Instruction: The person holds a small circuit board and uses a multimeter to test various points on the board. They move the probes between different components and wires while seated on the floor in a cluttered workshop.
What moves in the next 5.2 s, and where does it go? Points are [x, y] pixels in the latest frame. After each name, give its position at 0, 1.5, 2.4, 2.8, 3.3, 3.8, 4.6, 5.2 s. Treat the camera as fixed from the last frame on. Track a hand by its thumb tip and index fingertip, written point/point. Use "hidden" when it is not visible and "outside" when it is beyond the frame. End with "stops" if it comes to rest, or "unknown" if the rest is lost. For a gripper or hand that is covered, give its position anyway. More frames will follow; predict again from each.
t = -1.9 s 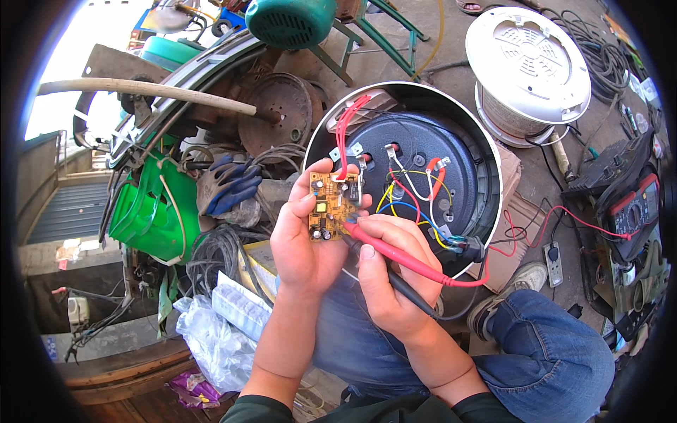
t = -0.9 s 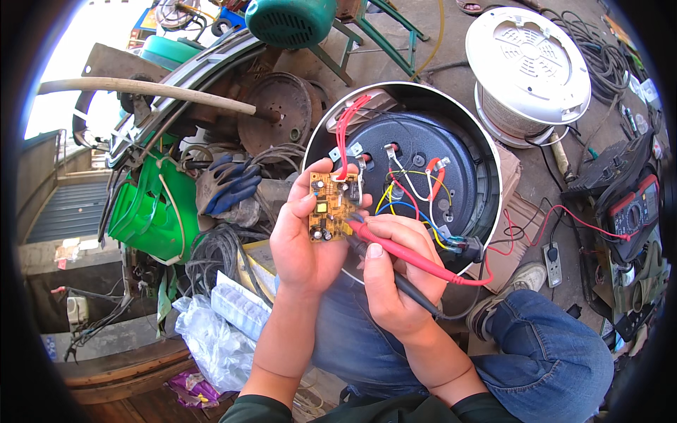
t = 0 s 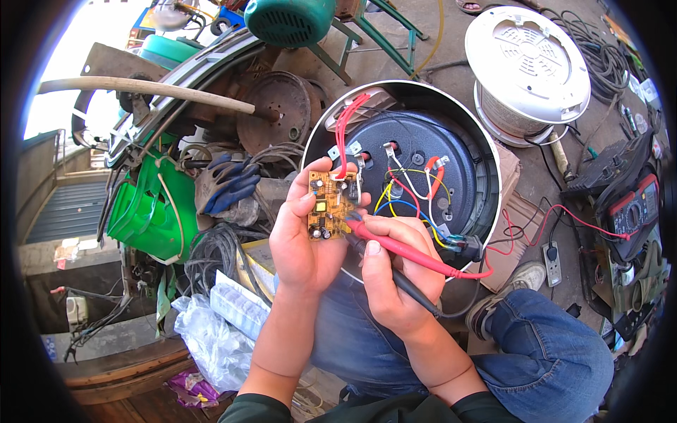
red multimeter probe: [402, 249] [414, 248] [411, 250] [411, 250] [412, 248] [417, 255] [411, 251] [408, 256]
black multimeter probe: [397, 278] [406, 278] [403, 278] [403, 278] [403, 277] [409, 286] [403, 280] [399, 282]
right hand: [373, 248]/[372, 226] [381, 246]/[384, 224] [380, 246]/[380, 224] [382, 244]/[380, 224] [381, 245]/[381, 225] [388, 256]/[387, 232] [381, 248]/[377, 227] [379, 252]/[376, 231]

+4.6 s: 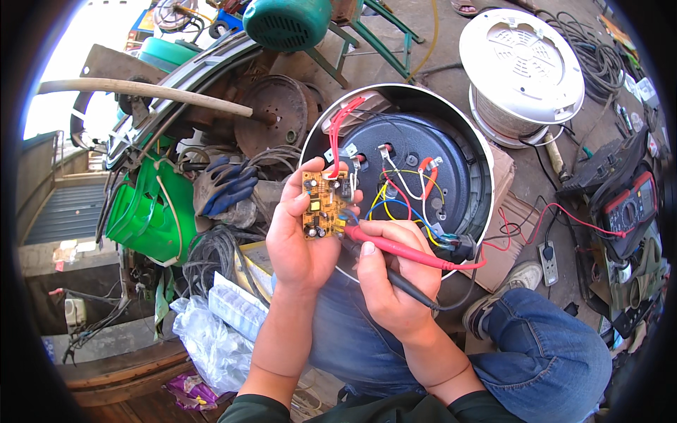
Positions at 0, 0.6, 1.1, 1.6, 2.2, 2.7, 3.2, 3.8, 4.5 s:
small circuit board: [326, 204] [325, 204] [323, 208] [316, 206] [337, 201] [376, 186] [383, 189] [361, 178] [368, 180]
red multimeter probe: [400, 249] [396, 253] [483, 231] [483, 227] [475, 231] [506, 234] [487, 232] [487, 231] [481, 227]
black multimeter probe: [392, 277] [388, 278] [472, 259] [475, 255] [466, 261] [489, 263] [470, 262] [475, 260] [481, 246]
left hand: [301, 197]/[317, 160] [299, 196]/[316, 159] [293, 190]/[314, 158] [277, 201]/[306, 150] [299, 181]/[337, 181] [356, 127]/[382, 172] [370, 135]/[385, 184] [336, 132]/[367, 154] [348, 129]/[379, 172]
right hand: [370, 246]/[366, 225] [368, 250]/[365, 229] [478, 232]/[464, 206] [482, 231]/[466, 206] [464, 237]/[454, 204] [490, 237]/[496, 205] [465, 228]/[475, 199] [476, 236]/[474, 200] [509, 233]/[487, 202]

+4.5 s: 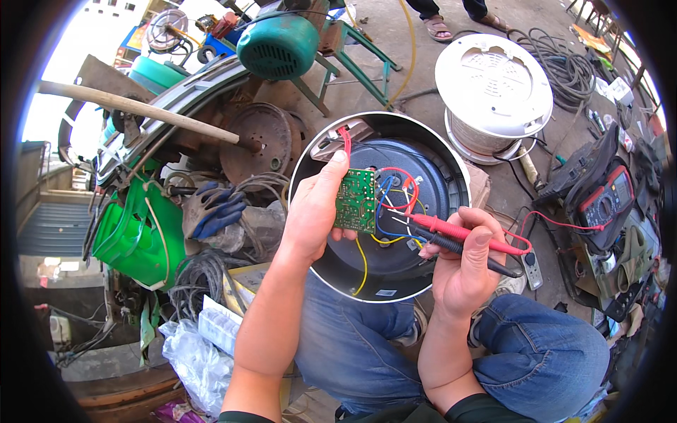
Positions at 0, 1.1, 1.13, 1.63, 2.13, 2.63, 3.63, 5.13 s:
small circuit board: [355, 200] [350, 248] [350, 248] [346, 240] [348, 213] [355, 205] [347, 207] [335, 209]
red multimeter probe: [461, 233] [466, 224] [466, 225] [470, 223] [464, 225] [457, 208] [450, 208] [449, 214]
black multimeter probe: [463, 250] [465, 258] [465, 258] [467, 255] [459, 254] [454, 241] [444, 238] [444, 245]
left hand: [336, 153]/[365, 192] [357, 274]/[356, 237] [357, 275]/[356, 240] [358, 251]/[355, 228] [322, 176]/[359, 193] [332, 163]/[371, 190] [329, 163]/[364, 188] [316, 163]/[362, 186]
right hand: [487, 234]/[465, 211] [468, 234]/[459, 205] [469, 234]/[460, 205] [481, 232]/[462, 203] [470, 231]/[449, 203] [461, 213]/[444, 184] [447, 214]/[439, 186] [428, 217]/[429, 191]

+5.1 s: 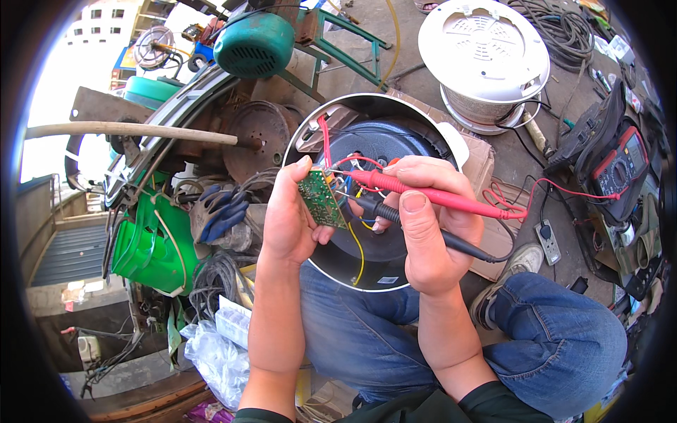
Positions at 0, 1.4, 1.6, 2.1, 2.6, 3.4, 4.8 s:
right hand: [405, 200]/[403, 172] [395, 199]/[394, 172] [393, 199]/[391, 173] [404, 196]/[401, 170] [410, 188]/[402, 165] [422, 185]/[412, 165] [424, 186]/[420, 167]

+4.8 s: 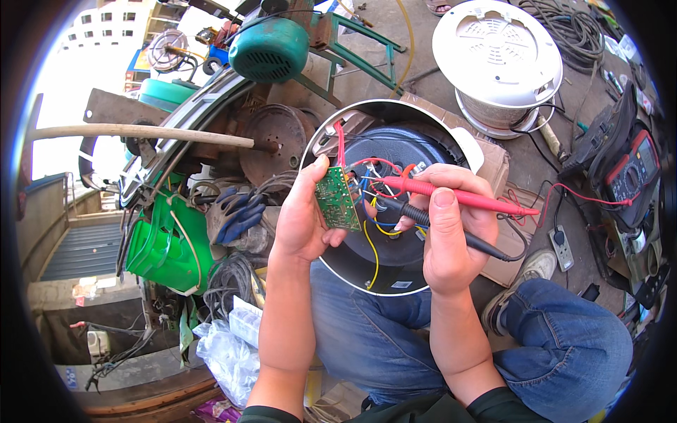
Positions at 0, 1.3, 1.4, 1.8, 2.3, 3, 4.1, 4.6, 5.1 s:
red multimeter probe: [451, 195] [450, 193] [449, 192] [444, 196] [444, 199] [446, 196] [439, 195] [440, 196] [440, 204]
black multimeter probe: [444, 229] [444, 225] [443, 225] [439, 228] [439, 231] [439, 228] [436, 228] [436, 229] [430, 233]
right hand: [440, 194]/[436, 175] [436, 193]/[433, 172] [434, 192]/[432, 171] [430, 195]/[425, 175] [428, 197]/[421, 180] [436, 195]/[425, 172] [416, 198]/[416, 174] [421, 198]/[418, 176] [419, 202]/[414, 185]

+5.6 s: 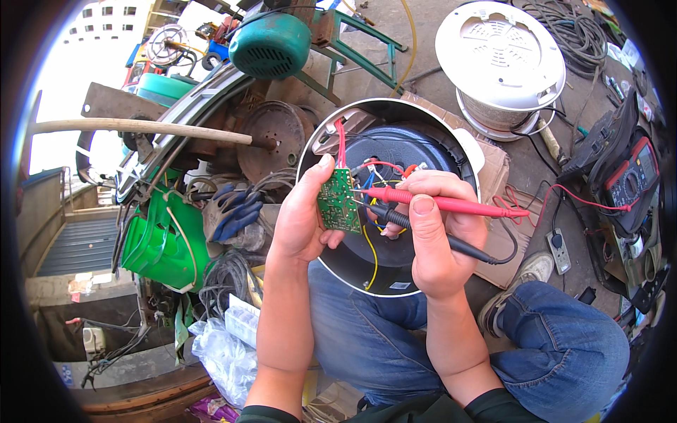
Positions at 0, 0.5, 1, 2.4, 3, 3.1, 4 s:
small circuit board: [338, 201] [318, 201] [335, 199] [343, 200] stops
red multimeter probe: [442, 203] [431, 207] [431, 206] [437, 237] [433, 236] [432, 234] [464, 235]
black multimeter probe: [432, 235] [415, 236] [422, 235] [453, 205] [449, 206] [448, 205] [475, 206]
left hand: [316, 157]/[361, 178] [298, 158]/[335, 169] [318, 153]/[356, 175] [323, 157]/[361, 174] [324, 158]/[363, 177] [325, 158]/[363, 178] [330, 159]/[365, 178]
right hand: [419, 202]/[414, 184] [389, 201]/[388, 199] [404, 198]/[403, 191] [428, 208]/[420, 180] [420, 208]/[410, 179] [420, 208]/[410, 181] [464, 206]/[450, 183]

